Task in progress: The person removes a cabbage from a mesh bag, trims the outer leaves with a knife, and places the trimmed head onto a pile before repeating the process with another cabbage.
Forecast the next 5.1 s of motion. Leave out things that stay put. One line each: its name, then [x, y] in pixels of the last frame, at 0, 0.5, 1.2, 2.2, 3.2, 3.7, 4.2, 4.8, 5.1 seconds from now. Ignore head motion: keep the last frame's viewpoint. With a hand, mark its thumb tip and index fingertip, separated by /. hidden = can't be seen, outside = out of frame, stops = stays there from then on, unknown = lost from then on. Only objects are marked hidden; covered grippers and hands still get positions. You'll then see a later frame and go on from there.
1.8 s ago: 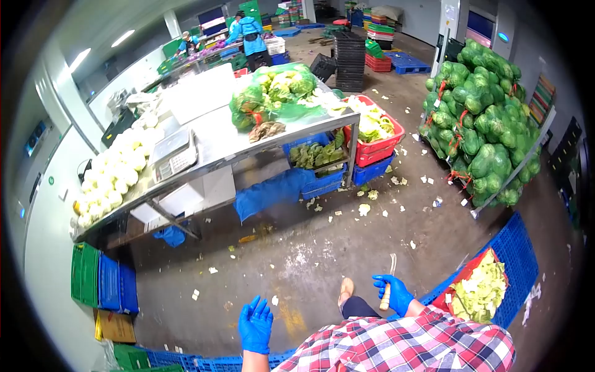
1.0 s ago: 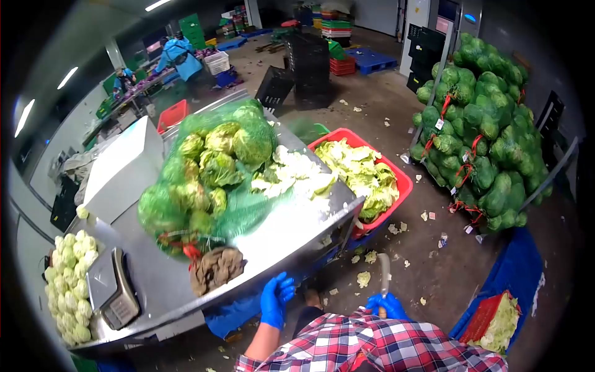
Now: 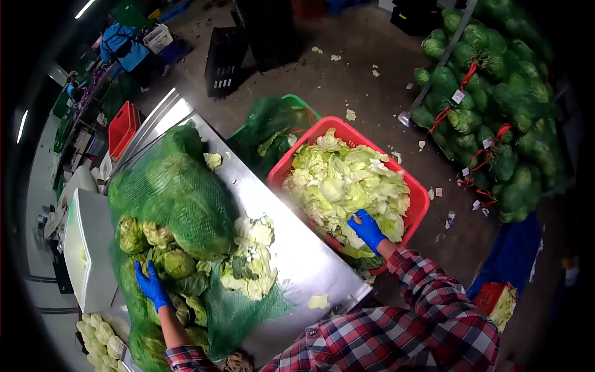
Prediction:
curved knife with wooden handle: [318, 230] [328, 212] [341, 189] [286, 309] [278, 270] hidden hidden [289, 252] [288, 262]
cabbage head: [174, 263] [169, 287] [279, 299] [275, 313] [283, 303] [279, 290] [279, 288] [283, 296] [286, 291]
left hand: [149, 264]/[137, 262] [142, 264]/[152, 262] [258, 310]/[243, 291] [288, 327]/[239, 317] [285, 333]/[240, 321] [282, 299]/[242, 289] [282, 297]/[246, 283] [287, 310]/[245, 298] [287, 307]/[244, 296]
right hand: [348, 221]/[354, 218] [315, 203]/[315, 197] [339, 208]/[337, 206] [302, 315]/[299, 309] [296, 293]/[284, 276] [288, 295]/[268, 272] [275, 287]/[257, 265] [295, 264]/[292, 239] [291, 270]/[281, 255]

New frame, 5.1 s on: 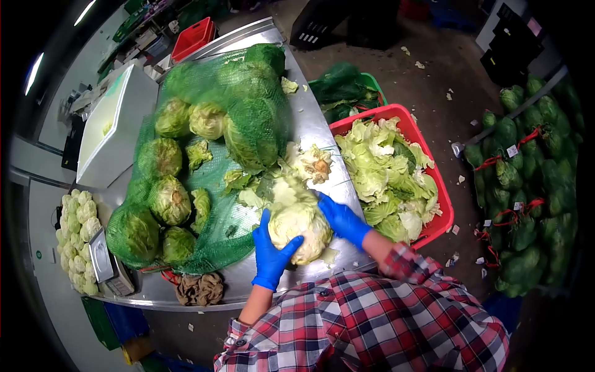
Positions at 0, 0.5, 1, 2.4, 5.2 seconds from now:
curved knife with wooden handle: [325, 197] [316, 212] [309, 197] [336, 171] hidden
cabbage head: [299, 232] [296, 237] [288, 237] [299, 226] hidden
left hand: [302, 241]/[264, 212] [300, 254]/[256, 225] [290, 265]/[261, 244] [307, 261]/[269, 228] unknown
right hand: [320, 209]/[317, 192] [327, 230]/[326, 208] [310, 215]/[308, 206] [328, 191]/[330, 183] unknown

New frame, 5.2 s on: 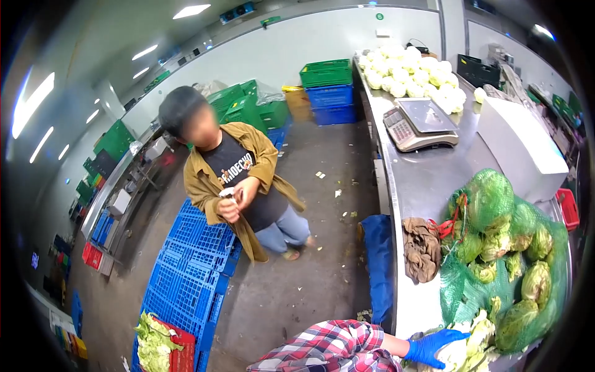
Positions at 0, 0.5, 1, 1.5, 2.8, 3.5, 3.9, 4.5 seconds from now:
curved knife with wooden handle: hidden hidden [477, 368] outside outside stops
cabbage head: hidden [451, 361] [451, 357] [453, 354] [453, 369] outside [441, 359] outside

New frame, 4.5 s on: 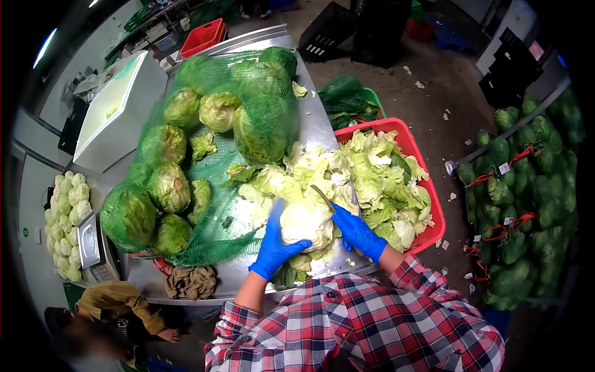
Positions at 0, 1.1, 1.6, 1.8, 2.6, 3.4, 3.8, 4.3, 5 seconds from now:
curved knife with wooden handle: [326, 201] [327, 196] [303, 210] [293, 215] [315, 206] [343, 200] [308, 206] [310, 212] [313, 220]
cabbage head: [306, 225] [297, 245] [285, 250] [287, 253] [297, 235] [289, 240] [289, 245] [290, 251] [302, 247]
left hand: [311, 243]/[278, 202] [311, 252]/[273, 217] [302, 264]/[260, 230] [302, 270]/[262, 234] [309, 258]/[271, 215] [298, 261]/[266, 224] [295, 256]/[265, 226] [301, 269]/[267, 238] [308, 272]/[278, 229]
right hand: [333, 222]/[331, 207] [334, 212]/[334, 203] [311, 241]/[319, 199] [299, 234]/[299, 224] [317, 223]/[310, 210] [341, 219]/[344, 208] [304, 234]/[308, 207] [306, 263]/[302, 224] [310, 247]/[307, 219]

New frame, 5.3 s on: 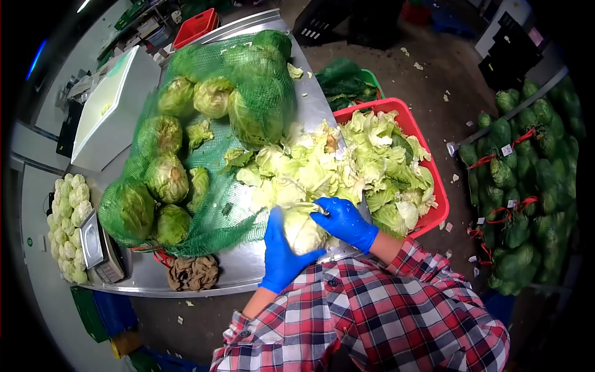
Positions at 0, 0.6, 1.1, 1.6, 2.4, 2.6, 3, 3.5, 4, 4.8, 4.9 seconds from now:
curved knife with wooden handle: [314, 206] [381, 166] [316, 199] [321, 201] [323, 195] [337, 187] [328, 192] [302, 212] [340, 162] [266, 215] [267, 216]
cabbage head: [304, 230] [284, 240] [299, 222] [294, 236] [281, 244] [274, 247] [299, 221] [293, 205] [294, 217] [253, 251] [255, 254]
bunch of loose cabbage leaves: [298, 169] [298, 169] [298, 169] [298, 169] [298, 169] [298, 169] [298, 169] [298, 169] [295, 166] [300, 187] [300, 187]
left hand: [321, 251]/[277, 210] [260, 246]/[270, 228] [294, 239]/[309, 236] [296, 241]/[273, 216] [246, 235]/[269, 213] [251, 235]/[275, 216] [301, 243]/[265, 207] [316, 225]/[271, 190] [306, 235]/[266, 202] [268, 272]/[276, 240] [233, 267]/[285, 262]
right hand: [312, 216]/[314, 203] [367, 179]/[369, 182] [313, 225]/[311, 197] [313, 227]/[309, 213] [311, 223]/[305, 214] [324, 212]/[317, 207] [324, 212]/[318, 204] [314, 222]/[315, 184] [345, 172]/[337, 173] [268, 245]/[251, 208] [268, 237]/[253, 217]

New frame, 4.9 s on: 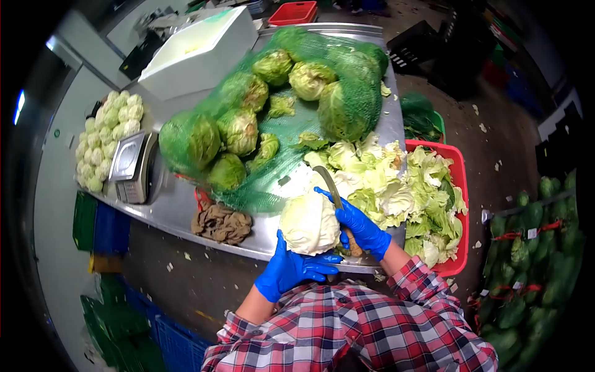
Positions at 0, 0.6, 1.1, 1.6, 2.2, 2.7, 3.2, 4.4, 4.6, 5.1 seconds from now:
curved knife with wooden handle: [335, 195] [198, 293] [128, 251] [98, 226] [101, 185] [97, 173] [106, 190] [246, 301] [319, 225] [407, 193]
cabbage head: [310, 224] [186, 276] [139, 312] [92, 261] [87, 198] [82, 153] hidden hidden hidden hidden
bunch of loose cabbage leaves: [359, 179] [359, 179] [359, 179] [359, 179] [359, 179] [359, 179] [359, 179] [359, 179] [356, 185] [416, 184]
left hand: [284, 228]/[331, 242] [185, 288]/[183, 270] [144, 316]/[137, 309] [89, 261]/[92, 254] [81, 206]/[86, 196] [78, 154]/[81, 158] [85, 142]/[87, 141] [185, 212]/[190, 202] [159, 164]/[159, 153] [171, 126]/[171, 113]
right hand: [332, 211]/[318, 192] [172, 271]/[178, 263] [121, 284]/[128, 286] [95, 226]/[100, 233] [99, 190]/[102, 193] [95, 178]/[99, 179] [101, 192]/[107, 191] [242, 299]/[248, 291] [304, 231]/[311, 225] [395, 197]/[397, 198]

